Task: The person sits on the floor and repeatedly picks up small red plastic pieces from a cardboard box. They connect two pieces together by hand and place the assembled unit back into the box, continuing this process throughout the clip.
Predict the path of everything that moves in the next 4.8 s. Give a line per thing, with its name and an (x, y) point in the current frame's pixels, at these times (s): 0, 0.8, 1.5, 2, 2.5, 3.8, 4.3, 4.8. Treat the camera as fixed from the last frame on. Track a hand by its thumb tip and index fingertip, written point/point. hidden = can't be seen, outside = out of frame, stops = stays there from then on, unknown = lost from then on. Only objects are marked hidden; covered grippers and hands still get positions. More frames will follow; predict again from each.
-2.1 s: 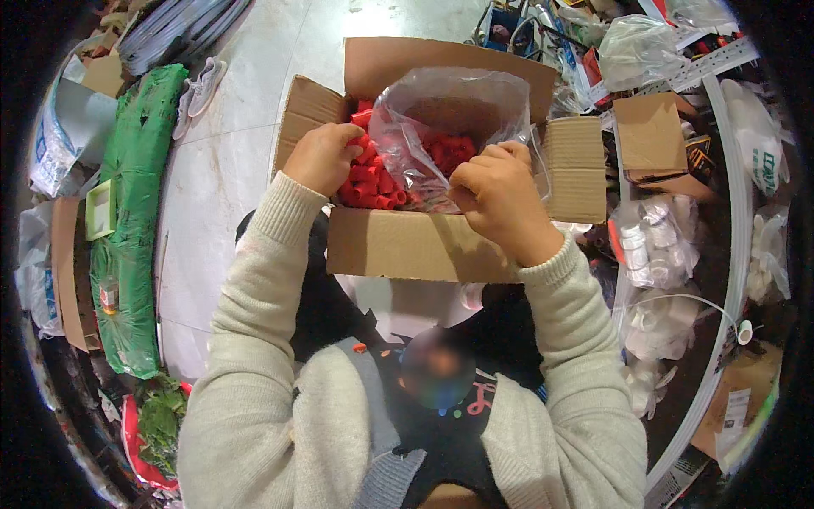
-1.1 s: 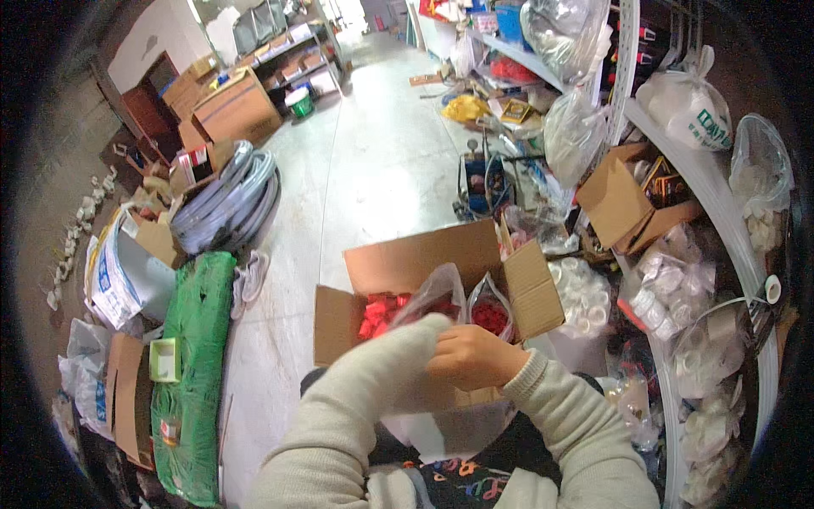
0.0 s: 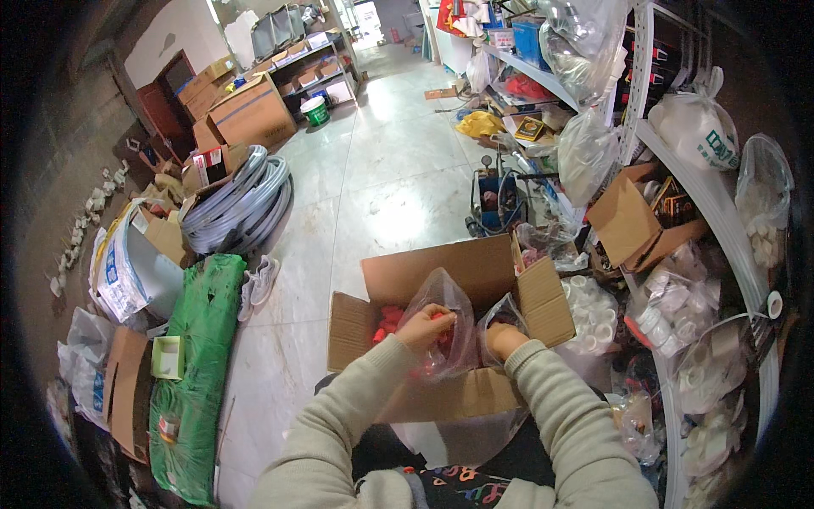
red plastic pipe coupling: hidden (413, 305) (444, 305) (454, 311) (452, 314) (442, 311) (435, 306) (393, 304)
red plastic pipe coupling: hidden (414, 322) (434, 330) hidden hidden hidden hidden hidden
red plastic threaded cap: hidden (501, 295) (463, 301) (460, 307) (462, 309) (448, 306) (444, 303) hidden
red plastic threaded cap: hidden (522, 315) hidden hidden hidden hidden hidden (493, 286)
left hand: (447, 316)/(446, 317) (394, 291)/(418, 289) (428, 296)/(449, 302) (438, 303)/(453, 306) (444, 315)/(454, 304) (433, 311)/(445, 301) (425, 305)/(436, 295) (377, 289)/(377, 278)
right hand: (485, 345)/(486, 343) (507, 288)/(499, 296) (465, 305)/(460, 289) (463, 321)/(460, 297) (463, 311)/(471, 303) (455, 325)/(457, 300) (465, 302)/(467, 295) (489, 290)/(483, 274)

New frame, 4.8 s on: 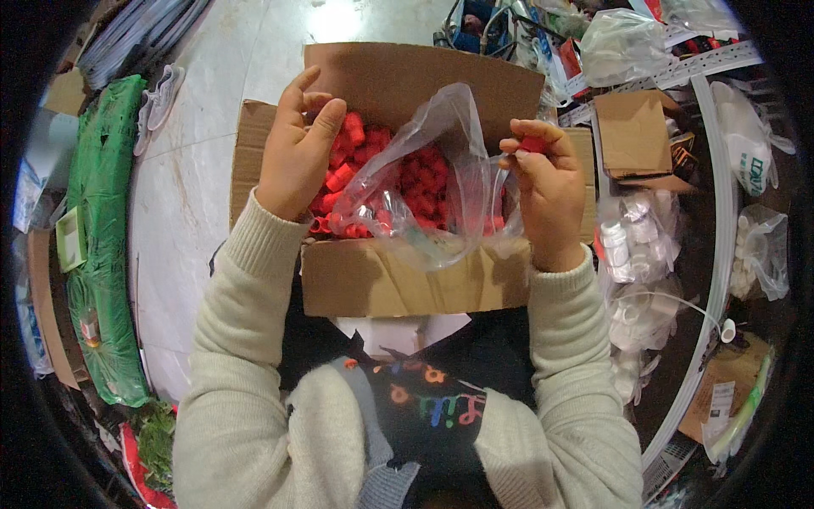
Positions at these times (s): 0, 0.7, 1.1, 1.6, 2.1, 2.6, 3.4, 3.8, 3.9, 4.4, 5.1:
red plastic pipe coupling: hidden (420, 174) (437, 162) (439, 164) (447, 171) (414, 172) (385, 338) (362, 379) (372, 384) (378, 361) (327, 172)
red plastic threaded cap: (532, 146) (492, 159) (475, 167) (467, 165) (468, 171) (450, 186) (413, 344) (386, 377) (405, 435) (400, 360) (343, 169)
left hand: (332, 100)/(332, 80) (409, 170)/(431, 142) (417, 153)/(435, 135) (435, 165)/(440, 143) (435, 190)/(436, 161) (413, 173)/(416, 161) (399, 350)/(400, 323) (353, 396)/(357, 362) (353, 396)/(358, 366) (360, 371)/(366, 339) (323, 183)/(325, 157)
right hand: (524, 150)/(522, 122) (491, 178)/(496, 135) (475, 191)/(485, 150) (473, 184)/(477, 155) (470, 190)/(478, 159) (458, 201)/(461, 176) (441, 362)/(433, 338) (443, 506)/(424, 467) outside/(426, 460) (444, 432)/(445, 336) (522, 226)/(516, 185)

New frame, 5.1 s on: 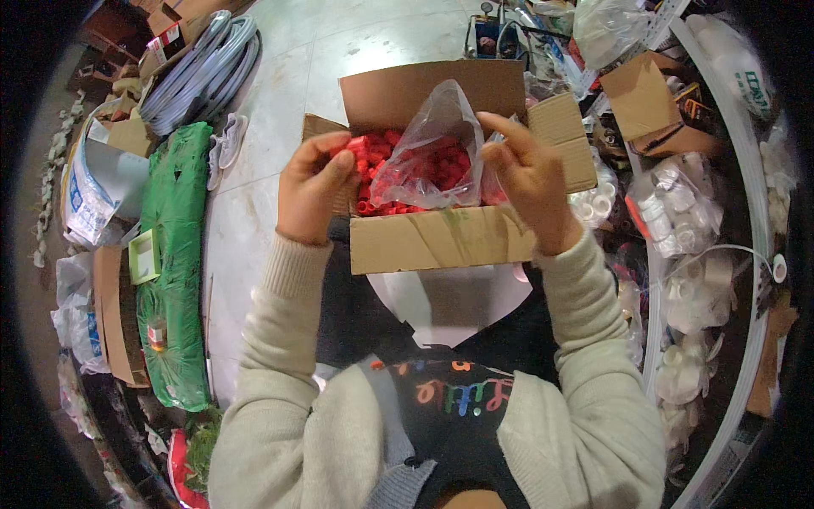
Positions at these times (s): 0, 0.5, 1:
left hand: (350, 154)/(351, 139) (430, 162)/(433, 150) (446, 209)/(444, 206)
right hand: (482, 150)/(484, 132) (510, 181)/(507, 179) (485, 184)/(483, 180)

